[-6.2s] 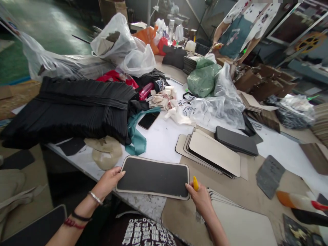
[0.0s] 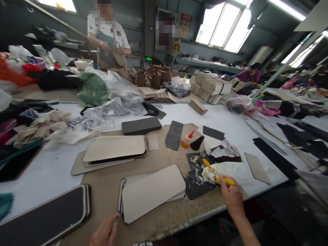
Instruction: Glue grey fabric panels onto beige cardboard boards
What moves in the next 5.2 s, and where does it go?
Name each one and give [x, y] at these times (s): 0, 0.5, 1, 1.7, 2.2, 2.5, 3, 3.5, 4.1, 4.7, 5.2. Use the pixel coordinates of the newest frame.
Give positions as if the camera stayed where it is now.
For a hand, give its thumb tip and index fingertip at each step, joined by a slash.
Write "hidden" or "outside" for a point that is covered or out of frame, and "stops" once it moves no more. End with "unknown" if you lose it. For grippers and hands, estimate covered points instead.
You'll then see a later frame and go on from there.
yellow-handled glue brush: [220, 178] [227, 208] [151, 190] [175, 173] [158, 185] [131, 202] [179, 192] [162, 197] [138, 194] [184, 181] [178, 193]
right hand: [222, 179]/[222, 179] [228, 202]/[232, 208] [150, 188]/[153, 187] [175, 171]/[177, 171] [157, 186]/[156, 184] [130, 202]/[127, 202] [179, 191]/[180, 191] [160, 200]/[159, 196] [137, 195]/[136, 194] [182, 179]/[184, 179] [177, 193]/[179, 192]

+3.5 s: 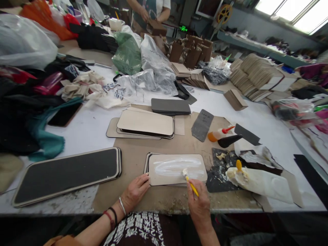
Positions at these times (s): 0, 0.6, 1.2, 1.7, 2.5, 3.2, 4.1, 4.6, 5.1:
yellow-handled glue brush: [191, 183] [169, 173] [216, 175] [206, 184] [213, 163] [184, 166] [180, 109] [177, 108] [181, 131]
grey fabric panel: [171, 105] [171, 105] [171, 105] [171, 105] [171, 105] [171, 105] [171, 105] [170, 104] [162, 119]
right hand: [188, 185]/[187, 181] [169, 174]/[167, 172] [215, 173]/[214, 173] [207, 184]/[205, 183] [214, 161]/[214, 163] [183, 165]/[183, 165] [178, 112]/[178, 111] [176, 108]/[176, 110] [175, 128]/[174, 130]

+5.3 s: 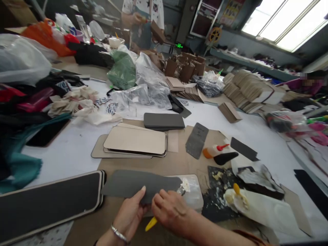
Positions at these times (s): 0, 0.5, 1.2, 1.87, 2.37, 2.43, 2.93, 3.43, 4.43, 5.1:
yellow-handled glue brush: [163, 208] [186, 200] [206, 192] [204, 191] [205, 190] [204, 189] [206, 192] [204, 193] [202, 200] [197, 194]
beige cardboard board: [189, 193] [189, 193] [189, 193] [189, 193] [189, 193] [189, 193] [189, 193] [167, 201] [171, 208] [163, 214]
grey fabric panel: [142, 186] [154, 207] [171, 192] [171, 193] [173, 194] [172, 194] [171, 194] [168, 199] [164, 198] [156, 201]
left hand: [148, 186]/[150, 183] [153, 209]/[152, 201] [143, 198]/[137, 207] [146, 197]/[139, 207] [141, 199]/[138, 202] [140, 199]/[138, 199] [142, 201]/[140, 196] [134, 194]/[133, 195] [139, 196]/[135, 198] [131, 203]/[127, 205]

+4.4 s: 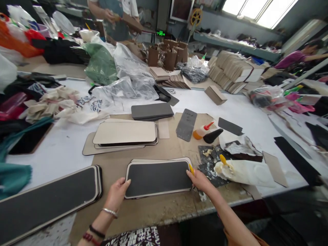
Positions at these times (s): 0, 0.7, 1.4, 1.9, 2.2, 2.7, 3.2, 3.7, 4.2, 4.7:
yellow-handled glue brush: [194, 174] [189, 171] [187, 170] [185, 171] [188, 174] [190, 172] [190, 172] [195, 179] stops
beige cardboard board: [159, 178] [152, 183] [146, 190] [139, 192] [152, 188] [154, 182] stops
grey fabric panel: [159, 178] [152, 182] [146, 187] [140, 190] [154, 186] [156, 182] stops
left hand: [134, 179]/[131, 183] [127, 186]/[124, 189] [116, 198]/[113, 198] [110, 201]/[108, 200] [123, 191]/[122, 193] [126, 182]/[126, 186] [125, 180]/[125, 187] [128, 182]/[127, 186] [129, 182]/[128, 186] [127, 179]/[127, 185]
right hand: [188, 171]/[188, 176] [186, 171]/[185, 175] [184, 172]/[184, 176] [184, 173]/[184, 175] [183, 177]/[186, 179] [183, 176]/[188, 179] [183, 174]/[188, 179] [185, 175]/[188, 178] stops

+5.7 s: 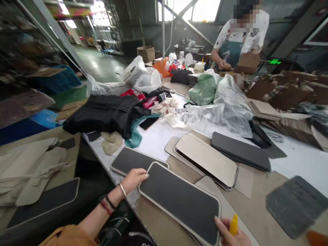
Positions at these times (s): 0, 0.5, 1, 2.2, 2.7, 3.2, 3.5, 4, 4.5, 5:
yellow-handled glue brush: [234, 226] [173, 182] [212, 215] outside outside outside outside outside outside outside
beige cardboard board: [179, 202] [140, 170] [136, 165] stops
grey fabric panel: [179, 202] [140, 170] [136, 165] stops
beige cardboard board: [223, 205] [223, 205] [223, 227] hidden hidden [220, 243] [222, 243] [217, 243] [215, 242] [220, 245]
left hand: [150, 176]/[148, 179] [119, 156]/[117, 158] [162, 177]/[160, 171] unknown
right hand: [208, 209]/[209, 218] [165, 172]/[167, 178] [211, 210]/[206, 215] outside outside unknown

